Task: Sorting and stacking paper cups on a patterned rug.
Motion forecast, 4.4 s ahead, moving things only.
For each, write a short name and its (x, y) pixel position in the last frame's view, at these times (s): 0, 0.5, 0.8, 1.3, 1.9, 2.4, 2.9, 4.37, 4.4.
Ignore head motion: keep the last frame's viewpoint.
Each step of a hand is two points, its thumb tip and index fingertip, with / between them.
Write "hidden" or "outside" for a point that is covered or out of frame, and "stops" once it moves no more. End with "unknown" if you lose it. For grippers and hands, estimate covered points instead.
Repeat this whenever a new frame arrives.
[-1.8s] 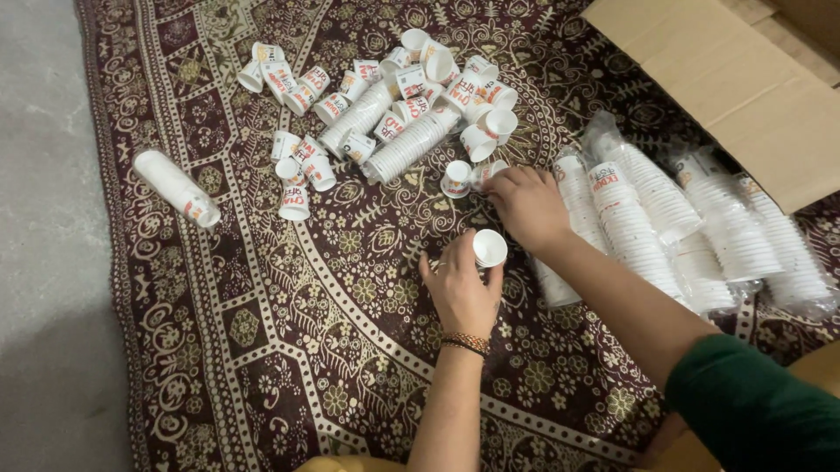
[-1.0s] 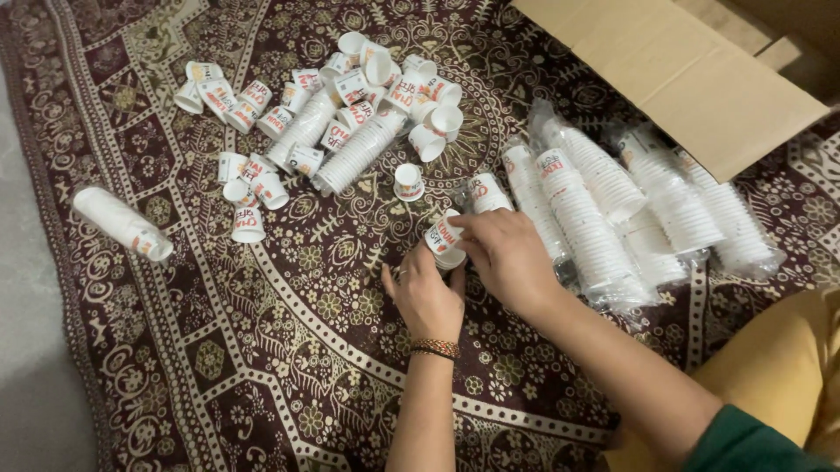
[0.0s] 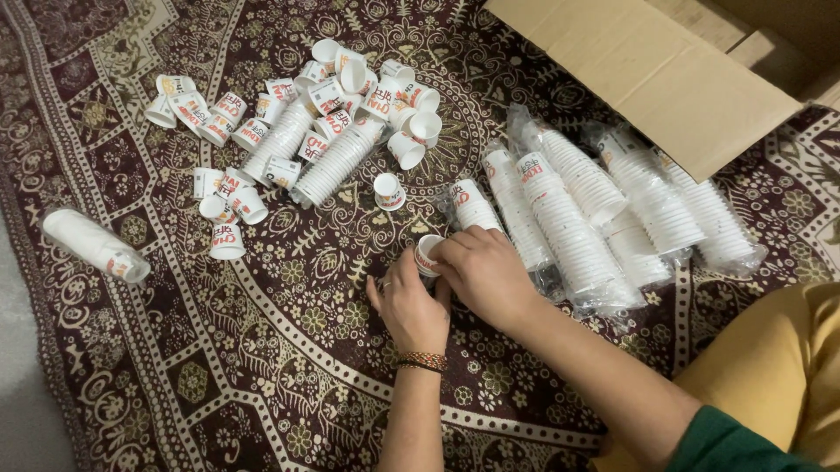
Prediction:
printed paper cup: (430, 252) (430, 255) (431, 256) (433, 254) (432, 255) (432, 254) (431, 257) (427, 271) (426, 271)
printed paper cup: (388, 191) (388, 191) (388, 191) (388, 191) (388, 191) (388, 191) (393, 194) (453, 237) (450, 238)
right hand: (440, 271)/(440, 256) (439, 274)/(441, 262) (435, 273)/(436, 260) (437, 273)/(437, 261) (429, 250)/(437, 241) (415, 218)/(405, 177) (418, 220)/(410, 191) (461, 253)/(461, 218) (459, 255)/(460, 225)

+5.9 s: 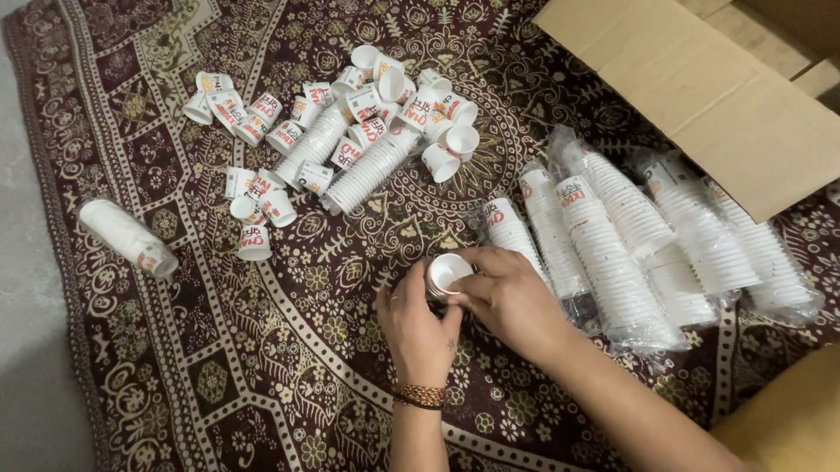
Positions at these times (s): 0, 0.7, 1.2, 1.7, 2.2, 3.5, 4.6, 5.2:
printed paper cup: (440, 163) (440, 163) (436, 164) (443, 139) (447, 192) (463, 268) (460, 266) (455, 273)
left hand: (456, 296)/(426, 262) (456, 292)/(427, 254) (456, 286)/(427, 255) (455, 289)/(427, 256) (455, 291)/(427, 256) (459, 296)/(435, 251) (464, 293)/(439, 249) (463, 294)/(435, 255)
right hand: (455, 305)/(452, 286) (450, 296)/(452, 278) (448, 212)/(439, 174) (459, 189)/(431, 159) (469, 188)/(465, 176) (473, 260)/(481, 250) (470, 260)/(478, 248) (474, 218)/(483, 211)

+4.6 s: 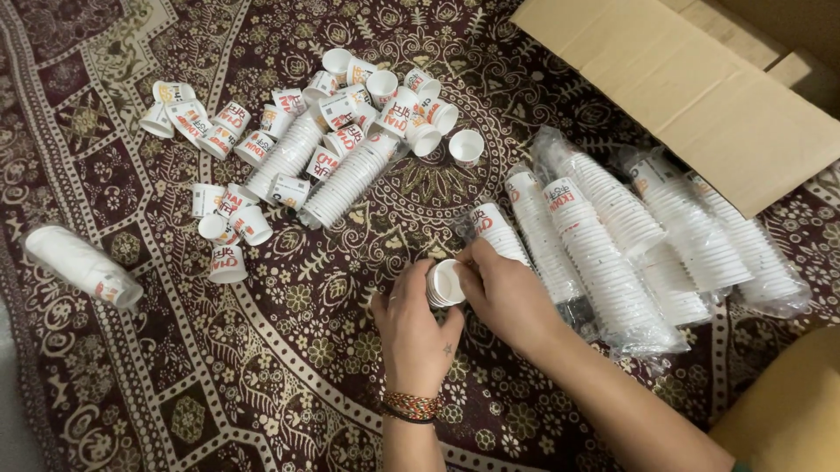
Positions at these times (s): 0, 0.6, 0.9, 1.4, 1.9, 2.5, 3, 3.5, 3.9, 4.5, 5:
stack of paper cups: (442, 287) (442, 291) (443, 295) (440, 304) (448, 320) (448, 328) (449, 331) stops
printed paper cup: (449, 281) (444, 287) (446, 291) (442, 302) hidden hidden hidden hidden hidden hidden hidden
printed paper cup: (466, 147) (466, 147) (467, 156) (471, 288) (495, 378) (497, 404) (508, 426) (508, 431) (506, 430) (486, 400) (484, 399)
left hand: (454, 307)/(426, 262) (453, 307)/(421, 268) (455, 313)/(423, 274) (453, 324)/(421, 284) (460, 347)/(424, 302) (463, 349)/(429, 313) (460, 359)/(430, 319) (458, 365)/(426, 319) (462, 359)/(428, 314) stops
right hand: (458, 273)/(466, 260) (460, 228)/(469, 220) (462, 201)/(467, 162) (481, 279)/(482, 265) (489, 331)/(493, 319) (483, 350)/(486, 342) (484, 357)/(486, 346) (479, 369)/(477, 355) (475, 371)/(482, 362) (470, 375)/(473, 356) (467, 371)/(471, 349)

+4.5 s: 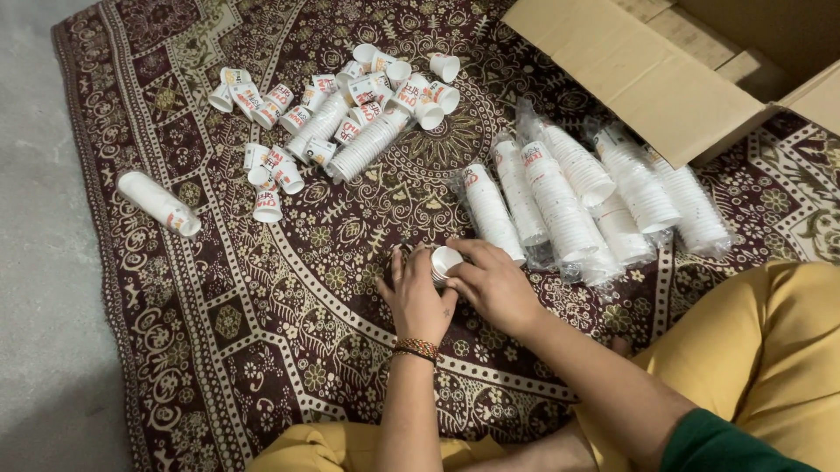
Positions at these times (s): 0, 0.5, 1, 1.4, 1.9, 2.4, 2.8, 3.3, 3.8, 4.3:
left hand: (454, 286)/(426, 249) (453, 286)/(429, 251) (454, 288)/(428, 252) (454, 284)/(426, 251) (453, 281)/(430, 259) (449, 270)/(422, 248) stops
right hand: (451, 285)/(454, 272) (449, 283)/(453, 267) (449, 283)/(452, 264) (455, 278)/(461, 237) (444, 240)/(450, 211) (433, 161)/(439, 112) (434, 164)/(431, 113) (430, 165)/(425, 106) (437, 157)/(439, 115) (459, 131)/(450, 119)

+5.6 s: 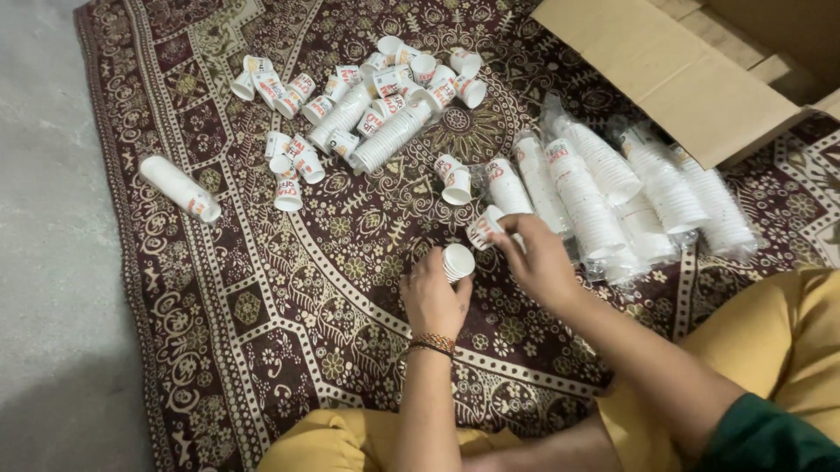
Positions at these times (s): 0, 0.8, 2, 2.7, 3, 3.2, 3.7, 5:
printed paper cup: (484, 228) (470, 259) (463, 260) (468, 262) hidden hidden hidden hidden
printed paper cup: (457, 186) (457, 186) (457, 186) (484, 213) (478, 253) (483, 255) stops
left hand: (466, 277)/(439, 253) (468, 286)/(443, 251) (469, 286)/(446, 250) (477, 279)/(447, 252) (472, 284)/(450, 253) stops
right hand: (496, 238)/(503, 230) (481, 275)/(480, 265) (468, 270)/(471, 254) (497, 232)/(495, 208) (492, 271)/(494, 257) (494, 280)/(494, 263) (494, 277)/(496, 261) (480, 281)/(489, 268)

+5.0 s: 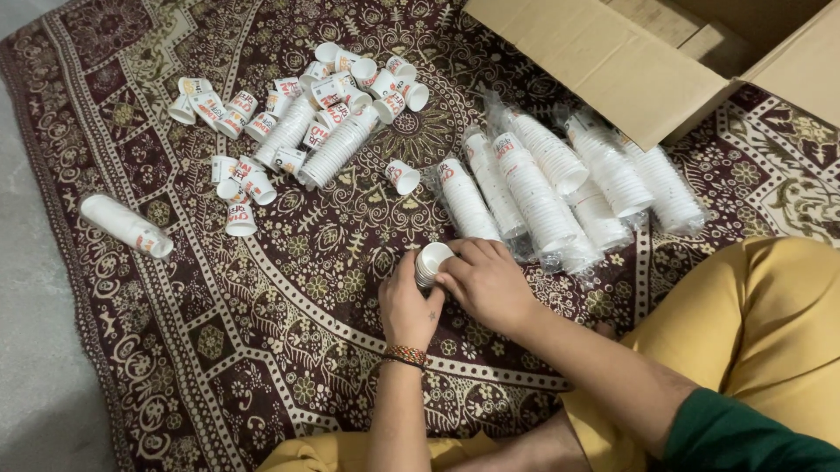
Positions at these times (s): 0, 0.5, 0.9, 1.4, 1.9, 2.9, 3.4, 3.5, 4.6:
printed paper cup: (436, 258) (434, 259) (429, 258) (417, 252) (424, 258) hidden hidden hidden hidden
printed paper cup: (402, 177) (402, 177) (402, 177) (403, 173) (447, 224) (438, 254) (437, 259) (437, 259) (429, 250)
left hand: (443, 280)/(416, 252) (443, 280)/(416, 248) (441, 279)/(414, 244) (435, 263)/(402, 242) (436, 264)/(407, 244) (440, 279)/(413, 244) (442, 285)/(418, 244) (442, 285)/(417, 245) (437, 274)/(410, 236)
right hand: (439, 279)/(447, 264) (437, 281)/(445, 266) (434, 265)/(439, 251) (397, 193)/(401, 169) (457, 232)/(464, 216) (445, 276)/(454, 265) (438, 286)/(447, 275) (437, 287)/(447, 275) (435, 269)/(442, 250)

